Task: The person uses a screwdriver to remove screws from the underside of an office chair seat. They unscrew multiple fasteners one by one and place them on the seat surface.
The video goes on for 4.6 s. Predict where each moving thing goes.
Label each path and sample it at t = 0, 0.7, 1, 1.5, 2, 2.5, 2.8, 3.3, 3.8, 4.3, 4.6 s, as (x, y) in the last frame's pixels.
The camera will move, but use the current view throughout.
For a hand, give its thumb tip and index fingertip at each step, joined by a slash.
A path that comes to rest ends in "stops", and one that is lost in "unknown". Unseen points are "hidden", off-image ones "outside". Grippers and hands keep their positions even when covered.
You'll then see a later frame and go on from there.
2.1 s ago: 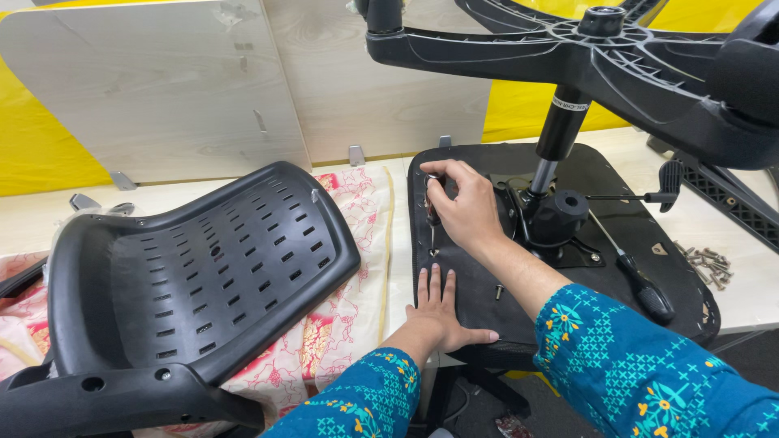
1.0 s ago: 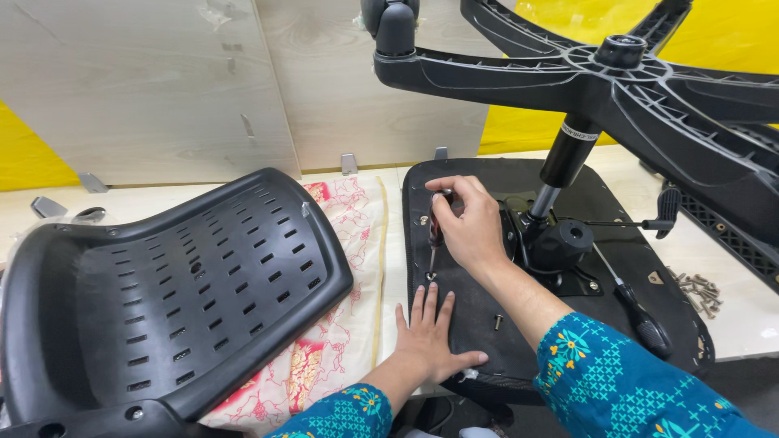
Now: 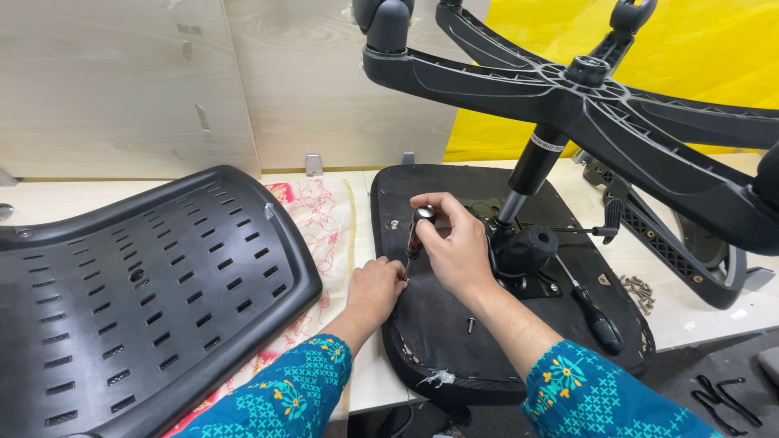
red and black handled screwdriver: (414, 243) (421, 241) (411, 238) (417, 240) (424, 240) (424, 241) (419, 242) (416, 246) (422, 249) (424, 245) (433, 243)
right hand: (423, 222)/(415, 205) (425, 219)/(427, 198) (407, 223)/(410, 194) (409, 218)/(415, 200) (425, 221)/(421, 198) (428, 214)/(429, 190) (411, 212)/(414, 198) (405, 219)/(410, 199) (420, 230)/(419, 201) (431, 221)/(428, 208) (439, 213)/(440, 203)

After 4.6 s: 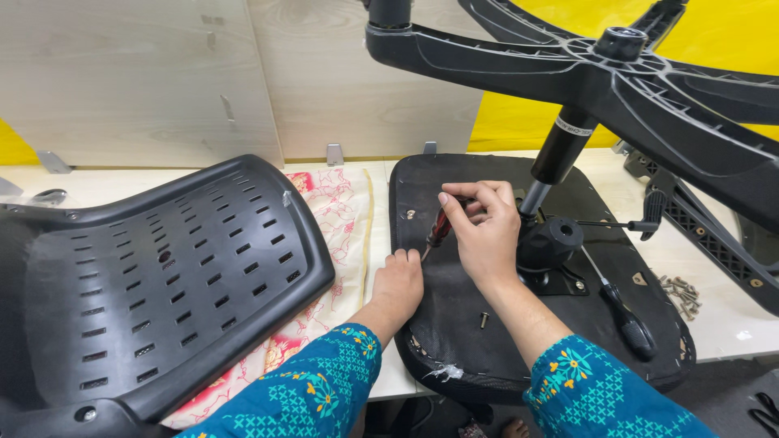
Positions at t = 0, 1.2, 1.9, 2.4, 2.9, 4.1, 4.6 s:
left hand: (413, 272)/(411, 263) (417, 274)/(406, 262) (415, 270)/(405, 261) (420, 274)/(411, 267) (439, 294)/(412, 253) stops
right hand: (444, 197)/(447, 187) (441, 222)/(444, 194) (425, 203)/(426, 188) (429, 194)/(431, 182) (432, 197)/(436, 186) (441, 193)/(436, 178) (443, 197)/(433, 182)

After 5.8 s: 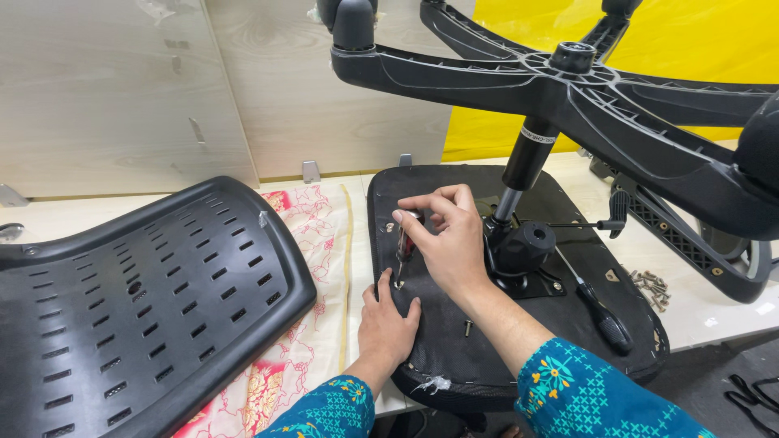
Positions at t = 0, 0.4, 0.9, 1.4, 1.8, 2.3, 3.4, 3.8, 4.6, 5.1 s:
right hand: (401, 216)/(405, 204) (408, 217)/(411, 202) (402, 220)/(403, 203) (407, 218)/(405, 203) (423, 213)/(413, 192) (420, 212)/(417, 193) (417, 214)/(410, 206) (412, 208)/(413, 197) (401, 217)/(404, 208) (403, 219)/(405, 208)

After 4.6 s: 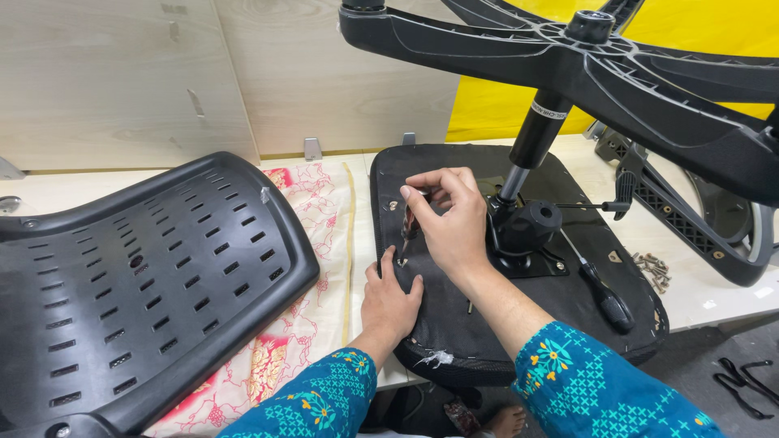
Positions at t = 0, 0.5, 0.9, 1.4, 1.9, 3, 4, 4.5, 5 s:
red and black handled screwdriver: (409, 224) (409, 224) (405, 223) (411, 225) (413, 219) (414, 217) (414, 229) (416, 232) (427, 226)
left hand: (421, 280)/(389, 246) (419, 280)/(389, 245) (420, 279)/(389, 244) (422, 278)/(391, 243) (422, 278)/(390, 244) (421, 275)/(389, 241) (411, 276)/(394, 255) (404, 266)/(396, 253) (396, 259)/(393, 249)
right hand: (409, 191)/(412, 183) (411, 194)/(412, 182) (406, 193)/(409, 181) (411, 195)/(417, 181) (422, 187)/(413, 178) (427, 185)/(421, 176) (408, 207)/(412, 197) (412, 217)/(418, 195) (415, 235)/(419, 208)

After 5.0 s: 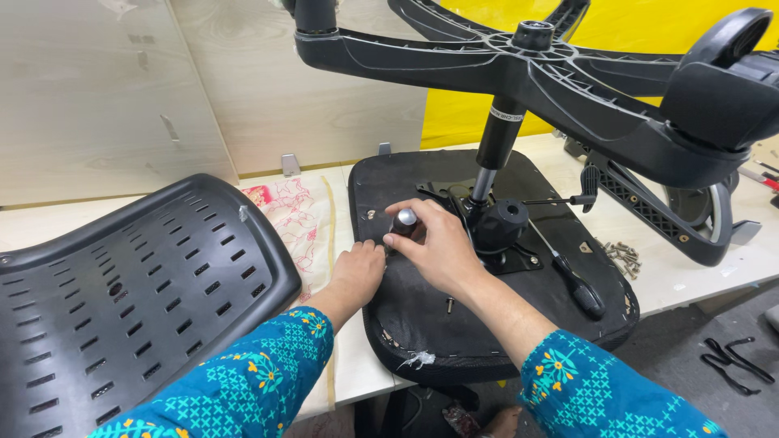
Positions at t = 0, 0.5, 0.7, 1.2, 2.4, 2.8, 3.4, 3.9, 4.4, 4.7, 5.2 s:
red and black handled screwdriver: (399, 231) (444, 238) (450, 271) (453, 272) (456, 275) (459, 272) (466, 273) stops
left hand: (378, 266)/(376, 257) (383, 271)/(372, 260) (385, 270)/(372, 260) (381, 270)/(369, 264) (385, 270)/(377, 264) (401, 260)/(397, 262) (435, 298)/(431, 291) (431, 308)/(414, 283) (430, 321)/(402, 275) (422, 335)/(398, 287) (431, 327)/(402, 284)
right hand: (388, 241)/(391, 215) (464, 243)/(464, 242) (461, 272)/(458, 255) (464, 277)/(453, 260) (468, 279)/(457, 265) (476, 280)/(464, 267) (482, 274)/(466, 266) (479, 271)/(467, 269) stops

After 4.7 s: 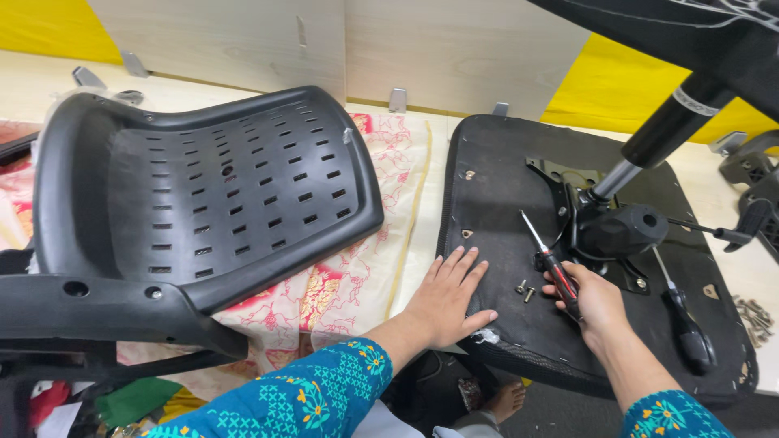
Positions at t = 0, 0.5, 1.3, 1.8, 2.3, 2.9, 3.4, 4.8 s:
red and black handled screwdriver: (553, 266) (556, 268) (554, 264) (527, 207) (514, 148) (502, 144) (489, 137) (499, 140)
left hand: (492, 316)/(481, 261) (505, 312)/(485, 259) (511, 299)/(528, 293) (528, 287)/(531, 252) (492, 241)/(472, 200) (493, 236)/(474, 191) (491, 241)/(480, 190) (490, 250)/(475, 206)
right hand: (568, 263)/(554, 268) (573, 266)/(557, 270) (574, 264)/(558, 266) (544, 221)/(538, 203) (521, 136)/(534, 123) (502, 135)/(510, 125) (487, 126)/(491, 118) (503, 104)/(523, 104)

